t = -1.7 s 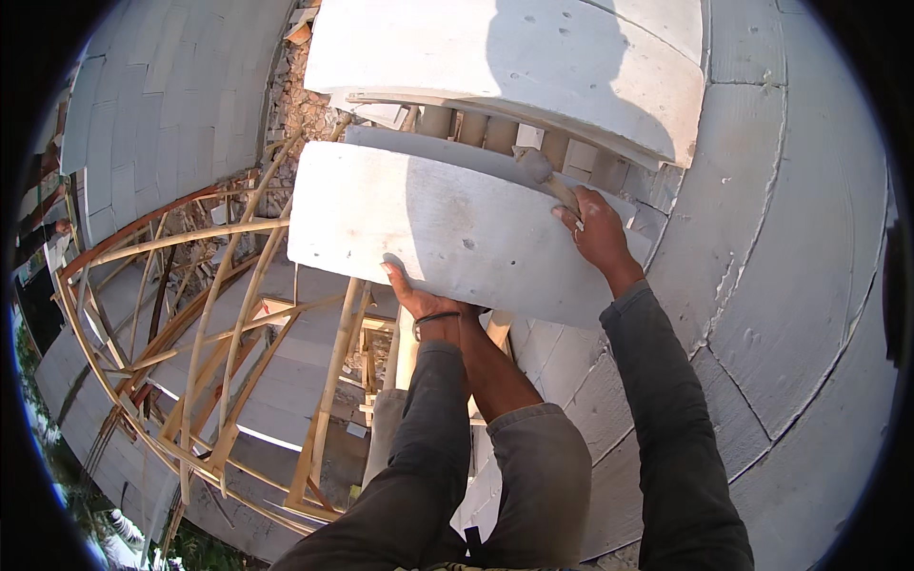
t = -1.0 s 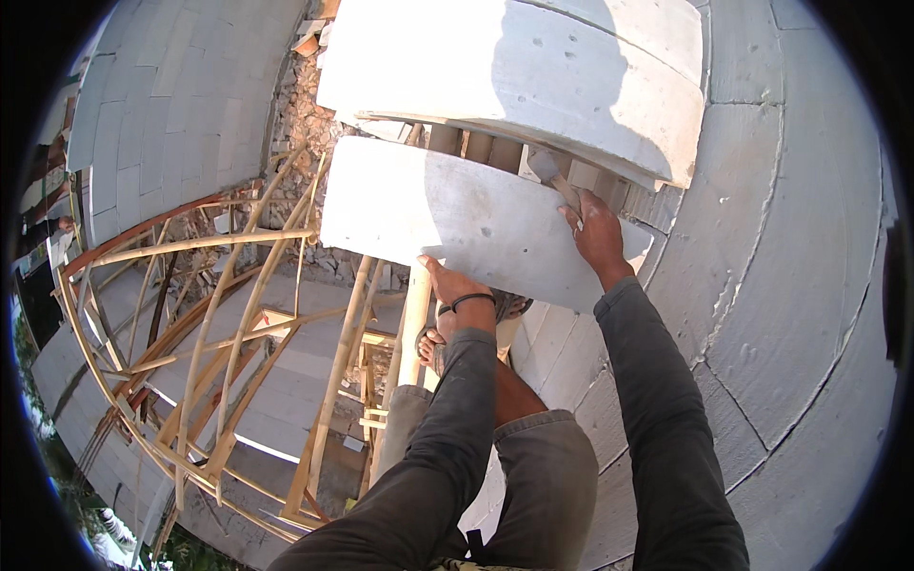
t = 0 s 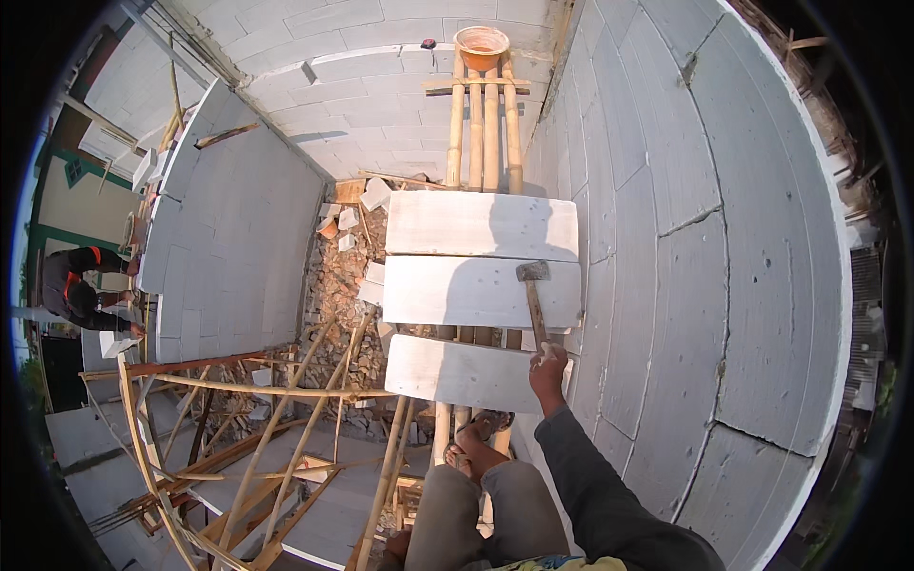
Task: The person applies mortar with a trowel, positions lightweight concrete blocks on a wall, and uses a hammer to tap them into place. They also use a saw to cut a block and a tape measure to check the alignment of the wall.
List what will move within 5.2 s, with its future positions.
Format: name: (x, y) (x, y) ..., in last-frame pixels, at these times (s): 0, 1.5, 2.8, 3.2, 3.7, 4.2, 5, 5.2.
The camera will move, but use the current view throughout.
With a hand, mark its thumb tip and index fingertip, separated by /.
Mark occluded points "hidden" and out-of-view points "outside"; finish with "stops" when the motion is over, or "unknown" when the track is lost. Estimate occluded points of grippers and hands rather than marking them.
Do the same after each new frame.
left hand: (416, 536)/(412, 533) (324, 263)/(328, 271) (397, 59)/(395, 69) (409, 47)/(407, 53) (374, 60)/(375, 63) (394, 66)/(398, 76) (496, 44)/(489, 62) (504, 43)/(500, 64)
right hand: (534, 356)/(544, 346) outside outside outside outside outside (475, 19)/(480, 20) (470, 18)/(475, 21)

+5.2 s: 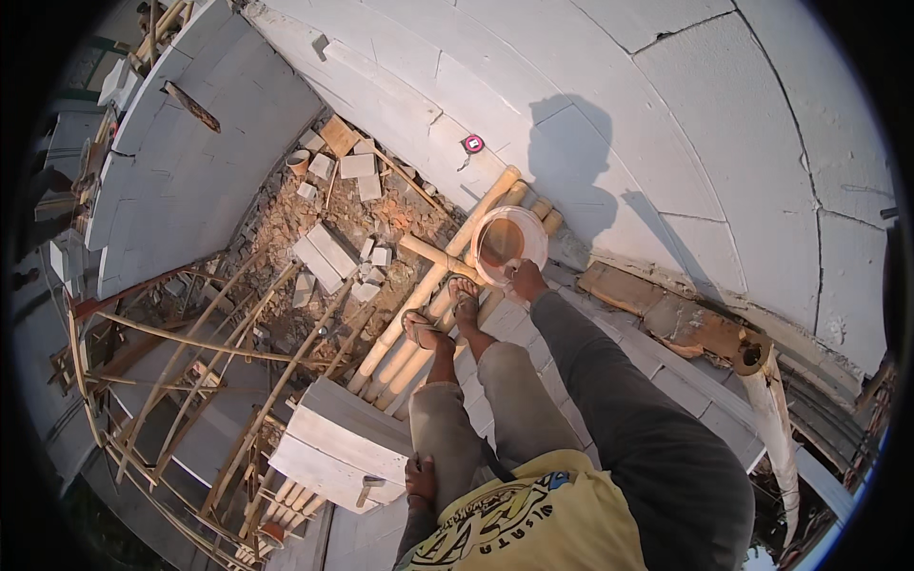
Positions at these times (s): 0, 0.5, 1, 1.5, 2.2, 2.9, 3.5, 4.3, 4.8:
pink and black tape measure: (473, 144) (473, 144) (475, 143) (486, 136) (370, 323) (370, 534) (265, 446) (266, 462) (273, 569)
left hand: (431, 457)/(416, 453) (410, 443)/(400, 441) (395, 396)/(377, 395) (403, 393)/(379, 390) (386, 380)/(383, 377) (341, 534)/(345, 505) outside/(448, 562) outside outside
right hand: (504, 269)/(508, 272) (507, 206)/(506, 205) (479, 150)/(486, 137) (485, 140)/(493, 129) (381, 343)/(360, 313) (361, 546)/(355, 528) (260, 459)/(262, 451) (263, 474)/(265, 467) outside/(276, 569)

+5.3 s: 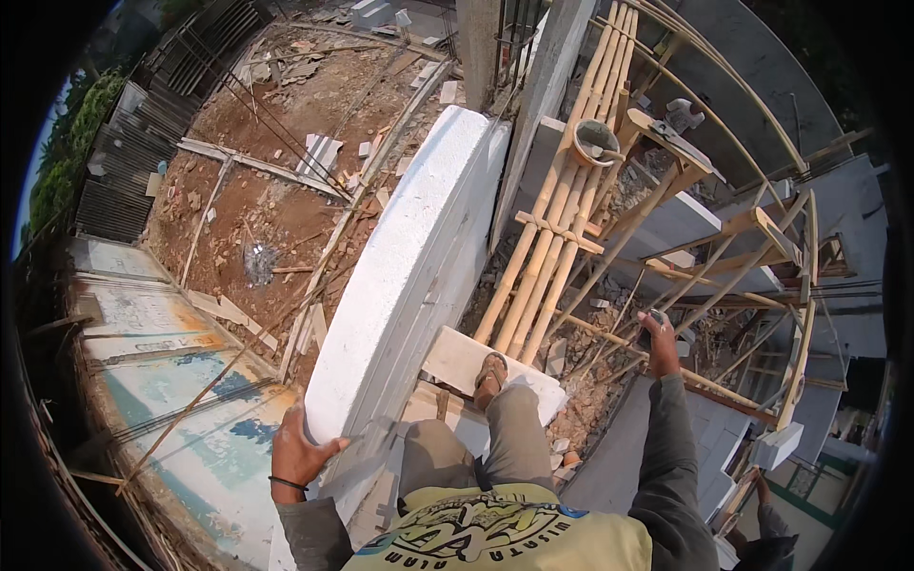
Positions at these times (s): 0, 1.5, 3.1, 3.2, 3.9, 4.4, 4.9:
pink and black tape measure: (651, 320) (545, 205) (497, 235) (498, 232) (481, 230) (476, 226) (467, 230)
left hand: (343, 440)/(306, 403) (563, 218)/(531, 195) (517, 244)/(484, 244) (517, 243)/(484, 243) (505, 232)/(472, 230) (490, 220)/(472, 228) (480, 218)/(465, 222)
right hand: (647, 316)/(648, 315) (546, 180)/(541, 186) (524, 169)/(520, 182) (522, 166)/(518, 179) (504, 157)/(508, 164) stops

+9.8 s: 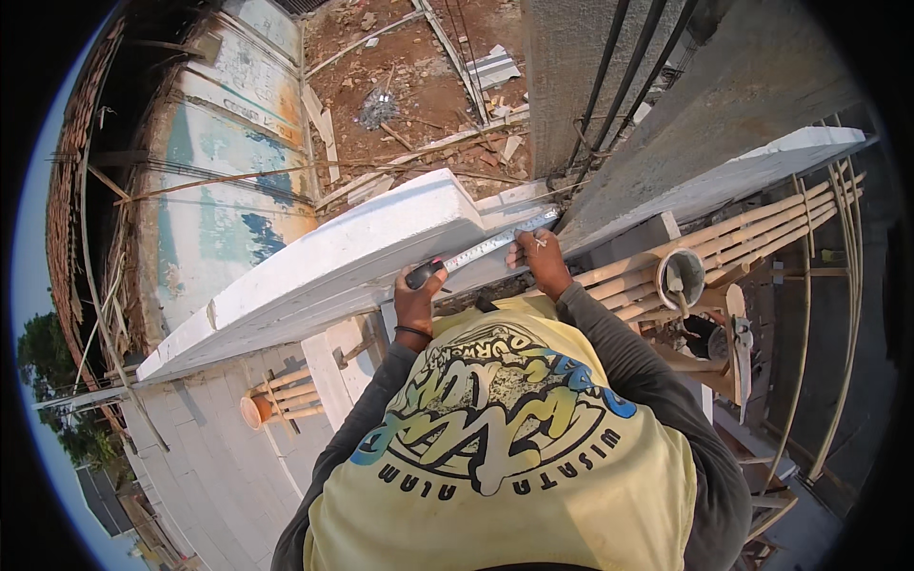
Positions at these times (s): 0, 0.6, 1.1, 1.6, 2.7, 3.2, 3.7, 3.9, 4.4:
pink and black tape measure: (424, 274) (480, 297) (426, 278) (433, 265) (431, 278) (465, 297) (504, 322) (503, 333) (515, 358)
left hand: (439, 275)/(421, 264) (474, 305)/(488, 292) (431, 277)/(438, 273) (437, 258)/(435, 251) (432, 275)/(433, 268) (464, 299)/(479, 294) (520, 310)/(527, 311) (513, 327)/(526, 313) (487, 314)/(498, 304)
right hand: (518, 233)/(516, 245) (570, 259)/(564, 263) (516, 234)/(514, 242) (529, 224)/(526, 232) (521, 232)/(518, 240) (569, 266)/(564, 277) (527, 315)/(515, 310) (526, 328)/(518, 320) (535, 352)/(527, 346)

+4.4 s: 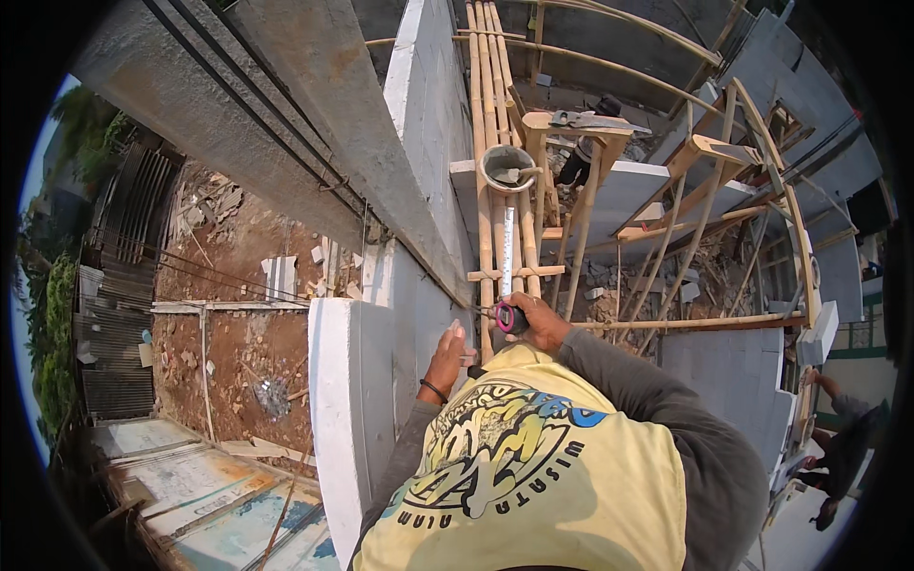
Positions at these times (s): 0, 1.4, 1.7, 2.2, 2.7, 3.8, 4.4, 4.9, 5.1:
pink and black tape measure: (510, 318) (462, 355) (459, 320) (449, 265) (485, 207) (524, 109) (533, 125) (544, 92) (539, 91)
left hand: (461, 331)/(461, 324) (462, 341)/(464, 341) (462, 304)/(462, 308) (456, 257)/(452, 256) (490, 194)/(488, 195) (534, 101)/(533, 104) (538, 104)/(538, 110) (553, 85)/(551, 90) (549, 86)/(547, 91)
right hand: (508, 297)/(503, 304) (508, 329)/(504, 311) (568, 359)/(571, 358) (553, 401)/(554, 403) (632, 332)/(628, 332) (570, 359)/(563, 362) (549, 320)/(551, 322) (502, 304)/(500, 307) (490, 295)/(492, 298)

